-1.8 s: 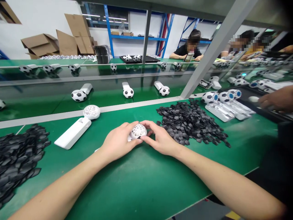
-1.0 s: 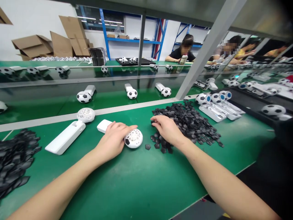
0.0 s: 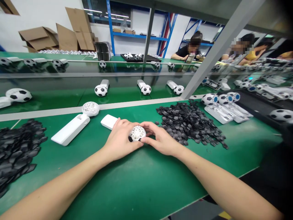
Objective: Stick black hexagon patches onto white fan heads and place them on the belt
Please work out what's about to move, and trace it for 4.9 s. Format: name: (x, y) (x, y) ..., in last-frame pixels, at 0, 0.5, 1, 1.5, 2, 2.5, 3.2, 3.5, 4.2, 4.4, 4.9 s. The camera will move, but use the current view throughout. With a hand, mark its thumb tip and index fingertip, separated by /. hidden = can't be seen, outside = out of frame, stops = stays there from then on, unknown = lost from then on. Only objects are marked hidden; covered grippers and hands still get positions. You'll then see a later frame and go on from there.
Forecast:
white handheld fan with soccer-ball head: (136, 134) (138, 139) (137, 136) (136, 135) (136, 135) (135, 135) (136, 135) (136, 134) (136, 134) (137, 120) (113, 89)
white handheld fan with soccer-ball head: (79, 123) (79, 123) (79, 123) (79, 123) (79, 123) (79, 123) (79, 123) (79, 123) (79, 123) (79, 123) (84, 116)
black hexagon patch: (140, 140) (136, 147) (130, 143) (130, 142) hidden hidden hidden hidden hidden hidden hidden
black hexagon patch: hidden hidden (145, 130) (142, 136) (139, 142) (132, 143) (130, 142) (130, 142) hidden hidden hidden
black hexagon patch: (151, 144) (151, 144) (151, 144) (149, 142) (148, 140) (147, 138) (141, 138) (139, 139) (139, 137) hidden hidden
left hand: (143, 142)/(141, 127) (140, 150)/(146, 131) (137, 147)/(145, 131) (142, 149)/(145, 131) (140, 144)/(144, 130) (134, 145)/(142, 131) (139, 145)/(142, 131) (140, 141)/(142, 131) (138, 139)/(140, 131) (138, 123)/(138, 114) (99, 112)/(91, 102)
right hand: (142, 140)/(138, 126) (157, 123)/(155, 123) (149, 131)/(145, 131) (145, 142)/(140, 146) (141, 142)/(146, 138) (149, 141)/(148, 142) (145, 140)/(142, 140) (142, 137)/(140, 140) (139, 137)/(144, 134) (145, 124)/(148, 126) (162, 121)/(162, 122)

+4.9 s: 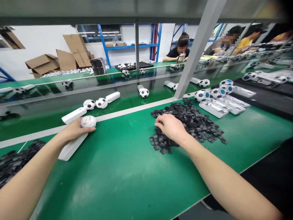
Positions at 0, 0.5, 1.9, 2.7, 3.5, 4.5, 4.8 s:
white handheld fan with soccer-ball head: (81, 131) (130, 138) stops
black hexagon patch: hidden hidden (134, 141) (134, 142) (126, 143) (126, 143) (126, 145)
left hand: (96, 125)/(88, 116) (137, 144)/(132, 125) (137, 142)/(133, 127) (136, 144)/(135, 128) (120, 141)/(137, 130) (125, 145)/(136, 128) (140, 153)/(136, 128)
right hand: (156, 124)/(157, 125) (160, 129)/(156, 130) (136, 140)/(133, 129) (137, 141)/(137, 130) (151, 136)/(151, 138) (142, 137)/(138, 135) (140, 144)/(132, 147)

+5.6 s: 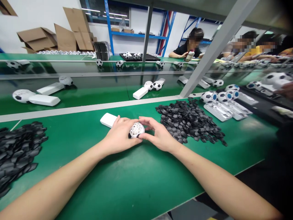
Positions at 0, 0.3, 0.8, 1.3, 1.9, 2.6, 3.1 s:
white handheld fan with soccer-ball head: (135, 130) (134, 130) (136, 132) (136, 133) (136, 133) (135, 132) (128, 92)
black hexagon patch: (138, 136) (137, 136) (137, 139) (131, 139) (130, 140) hidden hidden
black hexagon patch: hidden hidden (153, 138) (151, 128) (146, 135) (139, 139) hidden
left hand: (142, 139)/(142, 123) (142, 137)/(141, 124) (142, 148)/(144, 127) (137, 149)/(145, 130) (141, 148)/(145, 132) (141, 143)/(144, 132) (124, 86)/(120, 79)
right hand: (140, 135)/(138, 121) (140, 134)/(138, 122) (154, 139)/(154, 137) (152, 127)/(147, 128) (148, 135)/(147, 136) (140, 137)/(145, 136) (161, 122)/(160, 114)

